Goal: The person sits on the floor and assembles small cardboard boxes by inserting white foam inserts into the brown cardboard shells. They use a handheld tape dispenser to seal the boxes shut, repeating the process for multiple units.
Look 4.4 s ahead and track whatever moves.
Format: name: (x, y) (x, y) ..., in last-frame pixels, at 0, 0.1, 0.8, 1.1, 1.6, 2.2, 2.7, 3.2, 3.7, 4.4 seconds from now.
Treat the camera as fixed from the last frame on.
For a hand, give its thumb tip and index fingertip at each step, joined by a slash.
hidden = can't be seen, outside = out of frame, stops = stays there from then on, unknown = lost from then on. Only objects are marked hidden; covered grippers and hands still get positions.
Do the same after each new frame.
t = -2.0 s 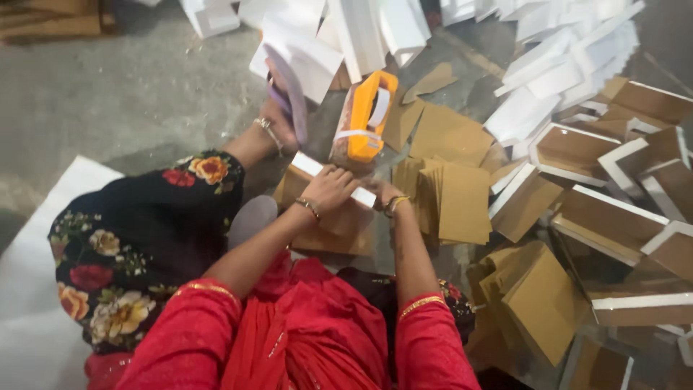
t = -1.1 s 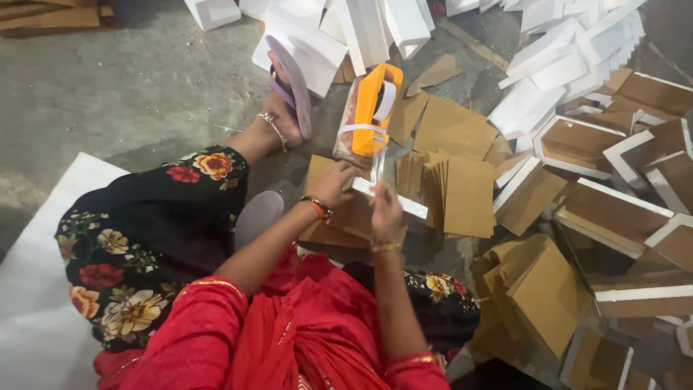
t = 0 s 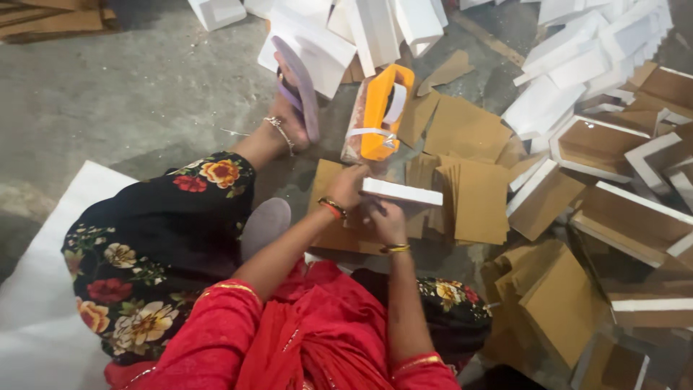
white L-shaped foam insert: (374, 32) (374, 32) (374, 32) (374, 32) (374, 32) (374, 32) (386, 30) (412, 50) (387, 213) (382, 195)
brown cardboard sheet: (481, 203) (481, 203) (481, 203) (481, 203) (481, 203) (481, 203) (490, 200) (486, 196) (451, 182) (376, 219)
left hand: (370, 192)/(370, 178) (363, 191)/(369, 178) (368, 201)/(373, 175) (368, 201)/(377, 175) (352, 194)/(359, 174) (354, 78)/(358, 56) (362, 81)/(380, 58) (361, 56)/(352, 37) (347, 199)/(353, 179) (316, 202)/(349, 190)
right hand: (371, 206)/(368, 210) (374, 204)/(386, 210) (385, 178)/(387, 178) (381, 161)/(388, 166) (440, 213)/(442, 195) (466, 197)/(491, 186) (438, 213)/(473, 194) (438, 211)/(457, 189) (445, 215)/(442, 191) (373, 243)/(376, 213)

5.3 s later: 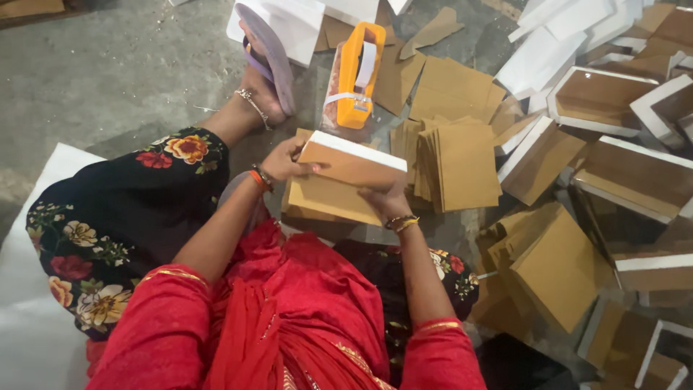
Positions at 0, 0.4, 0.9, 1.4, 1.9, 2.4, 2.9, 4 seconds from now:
white L-shaped foam insert: (355, 160) (352, 178) (356, 198) (332, 190) (341, 184) (331, 190) (340, 175) (334, 182)
brown cardboard sheet: (349, 177) (343, 190) (350, 208) (320, 204) (324, 203) (328, 205) (333, 191) (323, 201)
creased brown cardboard sheet: (330, 190) (330, 190) (330, 190) (332, 165) (333, 160) (335, 172) (344, 153) (338, 162)
left hand: (315, 170)/(325, 148) (321, 190)/(329, 175) (315, 194)/(336, 175) (306, 152)/(307, 136) (322, 191)/(317, 168) (289, 182)/(312, 168) (306, 191)/(303, 130) (303, 185)/(310, 141)
right hand: (361, 193)/(368, 178) (359, 194)/(371, 181) (393, 188)/(394, 186) (346, 181)/(343, 178) (345, 179)/(344, 169) (352, 194)/(358, 162) (366, 193)/(374, 163) (371, 176)/(367, 173)

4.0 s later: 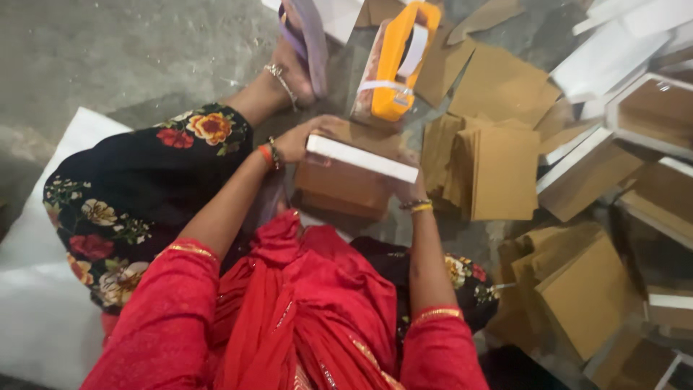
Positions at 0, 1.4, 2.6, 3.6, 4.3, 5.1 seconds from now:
white L-shaped foam insert: (361, 165) (348, 140) (355, 167) (406, 150) (411, 165) (411, 183)
brown cardboard sheet: (349, 184) (343, 161) (350, 186) (394, 166) (405, 176) hidden
creased brown cardboard sheet: (366, 143) hidden (358, 155) hidden hidden (404, 169)
left hand: (328, 165)/(340, 119) (368, 145)/(377, 131) (368, 168)/(377, 161) (370, 136)/(378, 125) (375, 157)/(377, 142) (376, 160)/(384, 153)
right hand: (398, 160)/(394, 156) (401, 139)/(397, 152) (398, 161)/(396, 152) (403, 135)/(398, 138) (378, 170)/(379, 173) (400, 148)/(415, 139)

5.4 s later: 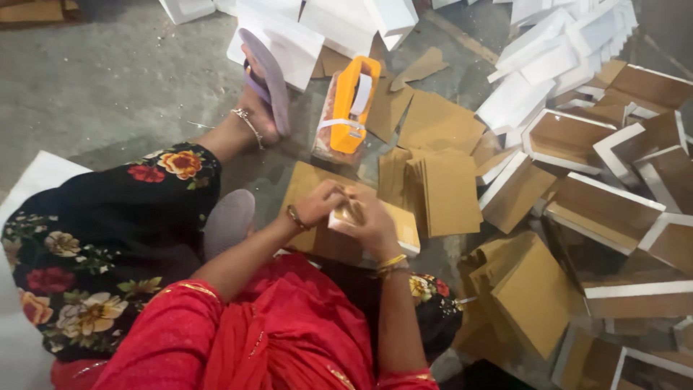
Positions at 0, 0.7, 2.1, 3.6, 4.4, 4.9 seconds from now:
white L-shaped foam insert: (374, 222) (366, 170) (309, 176) (337, 191) (373, 202) (372, 200)
brown cardboard sheet: hidden (356, 183) (304, 196) (330, 206) (363, 217) (361, 216)
left hand: (340, 198)/(343, 194) (337, 177)/(335, 155) (324, 168)/(326, 165) (299, 174)/(308, 155) (338, 199)/(344, 178) (342, 198)/(341, 177)
right hand: (342, 219)/(352, 190) (372, 189)/(395, 161) (346, 190)/(348, 192) (412, 119)/(411, 117) (345, 201)/(346, 203) (347, 201)/(345, 197)

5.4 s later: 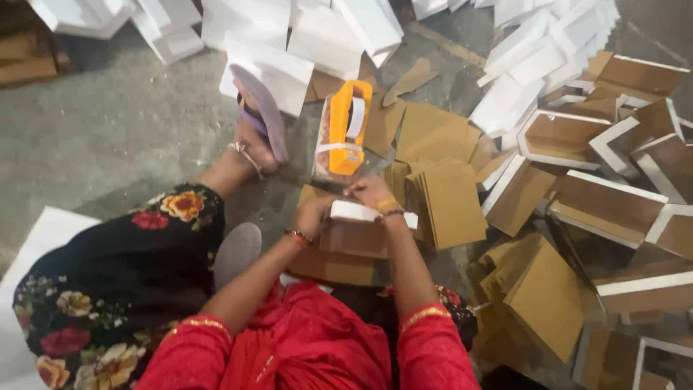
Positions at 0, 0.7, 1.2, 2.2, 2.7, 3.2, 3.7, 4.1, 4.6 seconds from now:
white L-shaped foam insert: (370, 222) (391, 258) (380, 219) (369, 218) hidden hidden hidden hidden hidden
white L-shaped foam insert: (271, 76) (271, 76) (271, 76) (271, 76) (271, 76) (260, 82) (253, 41) (351, 133) (355, 240)
creased brown cardboard sheet: hidden (387, 251) (379, 201) (370, 201) hidden hidden hidden hidden hidden
brown cardboard sheet: (454, 205) (454, 205) (454, 205) (454, 205) (454, 205) (449, 206) (441, 207) (440, 200) (463, 211)
left hand: (334, 215)/(341, 203) (358, 261)/(381, 264) (340, 227)/(354, 212) (327, 215)/(339, 197) (294, 165)/(291, 151) (261, 99)/(268, 93) (226, 43)/(222, 43) (290, 121)/(285, 97) (335, 232)/(342, 202)
right hand: (349, 194)/(349, 193) (373, 225)/(381, 215) (410, 232)/(423, 200) (410, 224)/(415, 200) (490, 208)/(505, 193) (406, 226)/(453, 200) (403, 222)/(448, 199) (413, 217)/(437, 195) (456, 223)/(460, 205)

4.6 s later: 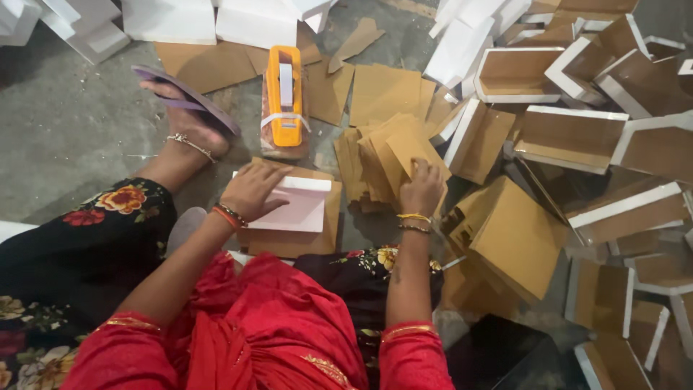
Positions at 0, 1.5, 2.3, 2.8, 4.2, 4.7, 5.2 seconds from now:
white L-shaped foam insert: (287, 200) (286, 199) (284, 181) (283, 217) (247, 186) (237, 187) (233, 181)
brown cardboard sheet: (418, 163) (300, 217) (314, 193) (318, 228) (271, 204) stops
creased brown cardboard sheet: (298, 222) (298, 222) (298, 222) (295, 209) (279, 166) (277, 167) (274, 163)
left hand: (286, 201)/(288, 169) (275, 209)/(290, 185) (286, 177)/(279, 153) (281, 188)/(279, 160) (293, 179)/(294, 171) stops
right hand: (414, 176)/(416, 157) (324, 212)/(346, 186) (357, 179)/(367, 176) (350, 204)/(361, 192) (305, 185)/(314, 171) (308, 124)/(313, 131) (317, 183)/(320, 188)

